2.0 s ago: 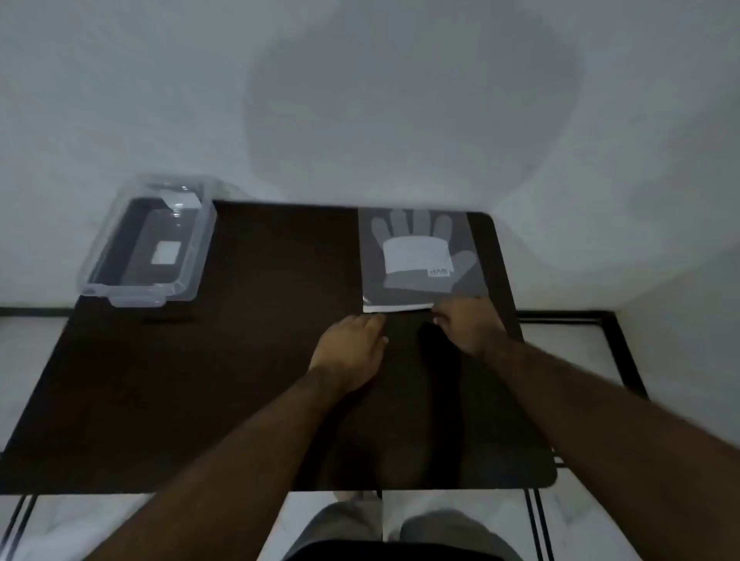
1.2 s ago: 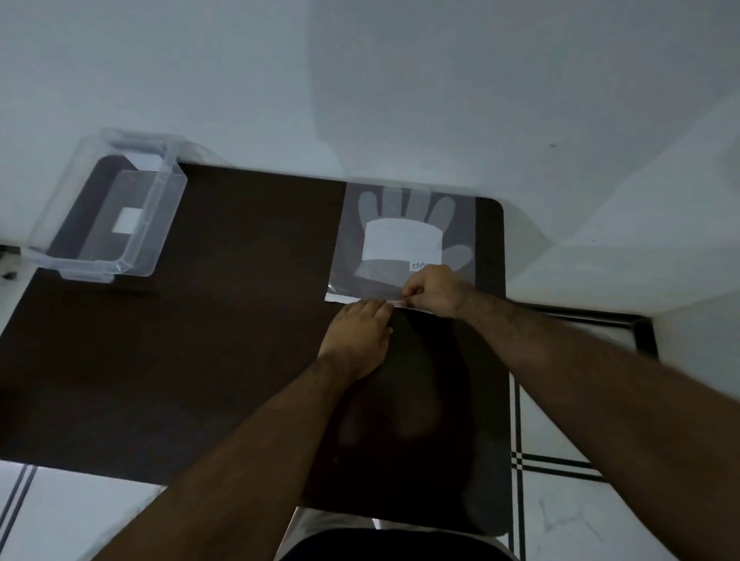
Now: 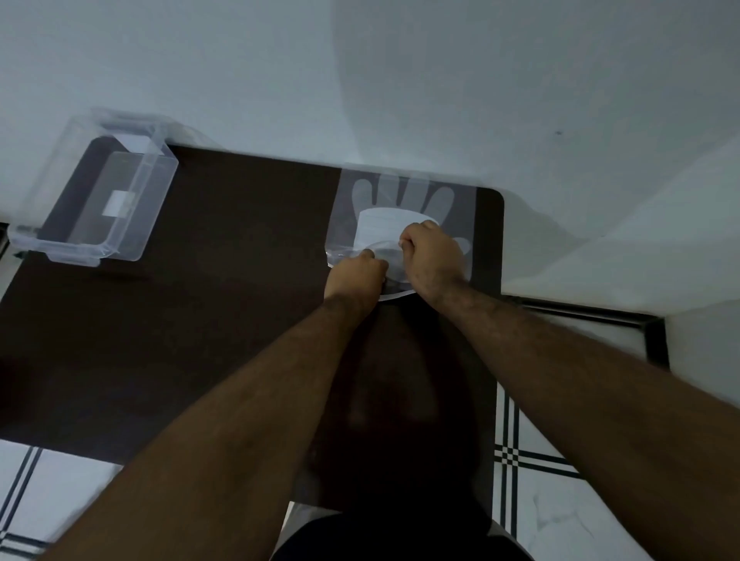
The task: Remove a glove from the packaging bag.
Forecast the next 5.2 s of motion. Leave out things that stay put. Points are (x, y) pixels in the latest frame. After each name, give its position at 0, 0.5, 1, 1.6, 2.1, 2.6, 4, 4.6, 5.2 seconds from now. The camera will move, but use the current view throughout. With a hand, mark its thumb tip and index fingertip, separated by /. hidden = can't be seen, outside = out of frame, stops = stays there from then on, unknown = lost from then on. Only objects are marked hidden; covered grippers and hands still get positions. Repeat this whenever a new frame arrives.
translucent zip packaging bag: (401, 232) (401, 231) (402, 231) (392, 241) stops
clear disposable plastic glove: (400, 226) (400, 224) (400, 226) (379, 282) (374, 365) (360, 403) (360, 398) stops
clear disposable plastic glove: (400, 226) (400, 224) (400, 226) (379, 282) (374, 363) (360, 401) (364, 394) stops
left hand: (380, 277)/(380, 274) (378, 264)/(379, 267) (382, 270)/(385, 265) (374, 330)/(377, 323) (346, 443)/(353, 430) (327, 483)/(333, 471) (248, 467)/(258, 457) (303, 447)/(313, 442) (298, 445)/(304, 447)
right hand: (407, 236)/(405, 243) (405, 241)/(406, 248) (387, 241)/(388, 233) (388, 277)/(388, 239) (392, 279)/(384, 244) (352, 381)/(353, 362) (293, 454)/(295, 451) (313, 448)/(311, 450) (334, 436)/(332, 441)

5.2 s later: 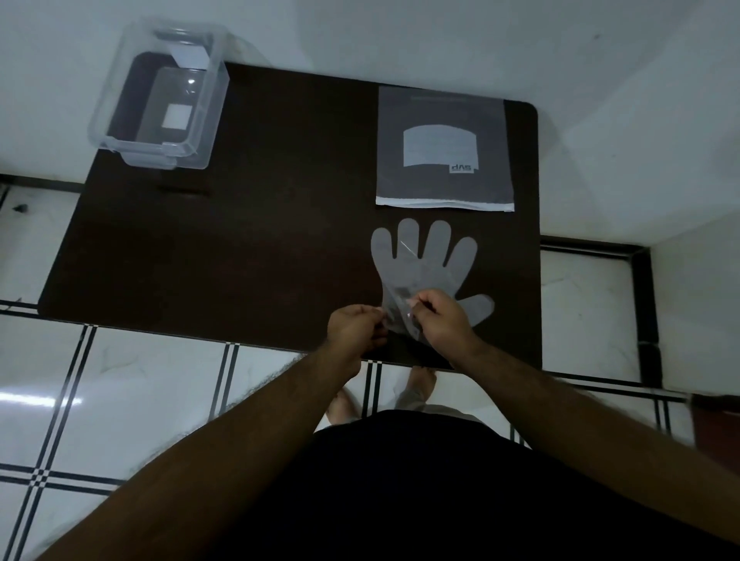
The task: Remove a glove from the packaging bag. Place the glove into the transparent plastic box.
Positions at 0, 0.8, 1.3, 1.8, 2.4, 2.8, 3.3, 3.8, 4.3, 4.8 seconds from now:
clear disposable plastic glove: (423, 279) (433, 283) (482, 246) (521, 205) (485, 95) (336, 47) outside outside outside (164, 61)
clear disposable plastic glove: (421, 282) (407, 293) (415, 289) (408, 293) stops
left hand: (381, 315)/(385, 317) (401, 336)/(406, 317) (412, 317)/(401, 316) (464, 173)/(448, 106) (455, 26)/(470, 7) (255, 0)/outside outside outside (57, 14)/(61, 9) (131, 101)/(137, 97)
right hand: (413, 303)/(411, 308) (457, 273)/(455, 274) (511, 205)/(508, 208) (523, 135)/(519, 139) outside outside outside outside (146, 34)/(141, 31) (185, 119)/(190, 122)

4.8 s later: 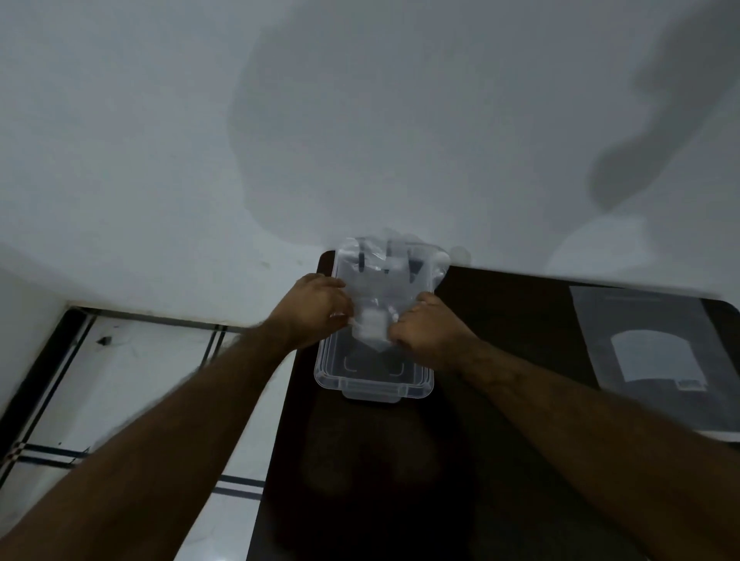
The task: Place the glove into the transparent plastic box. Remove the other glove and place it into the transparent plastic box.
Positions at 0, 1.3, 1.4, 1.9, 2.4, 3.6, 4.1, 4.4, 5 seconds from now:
clear disposable plastic glove: (385, 283) (377, 317) (377, 317) (377, 317) (381, 337) stops
clear disposable plastic glove: (673, 557) (673, 557) (673, 557) (673, 557) (673, 557) (673, 557) outside outside (505, 431)
left hand: (346, 322)/(348, 315) (350, 349)/(346, 344) (348, 331)/(351, 326) (348, 310)/(355, 295) (362, 333)/(367, 320) outside outside outside (498, 438)/(494, 433)
right hand: (402, 341)/(405, 343) (399, 369)/(398, 358) (400, 359)/(398, 345) (398, 348)/(388, 328) (412, 345)/(407, 335) outside outside outside (576, 450)/(571, 437)

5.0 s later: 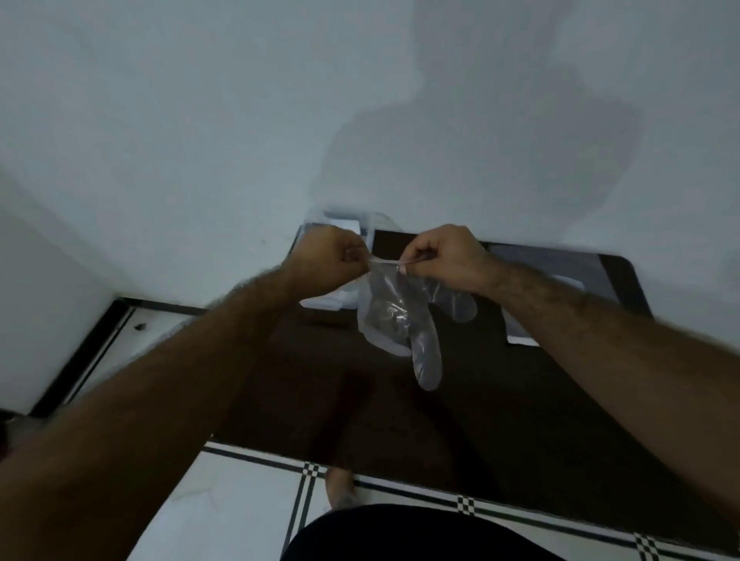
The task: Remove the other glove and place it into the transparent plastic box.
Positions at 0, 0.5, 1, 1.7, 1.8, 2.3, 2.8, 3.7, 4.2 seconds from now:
clear disposable plastic glove: (405, 312) (342, 229) (335, 190) (347, 239) (346, 250) (345, 265) (343, 270) stops
left hand: (362, 266)/(360, 265) (302, 181)/(304, 181) (285, 186)/(289, 181) (304, 253)/(307, 254) (305, 257)/(310, 257) (308, 269)/(312, 263) (308, 283)/(313, 276) (321, 267)/(305, 263) (319, 256)/(317, 253)
right hand: (407, 272)/(405, 266) (345, 179)/(342, 176) (344, 187)/(344, 179) (350, 264)/(350, 267) (349, 267)/(350, 270) (348, 282)/(349, 282) (340, 288)/(338, 288) stops

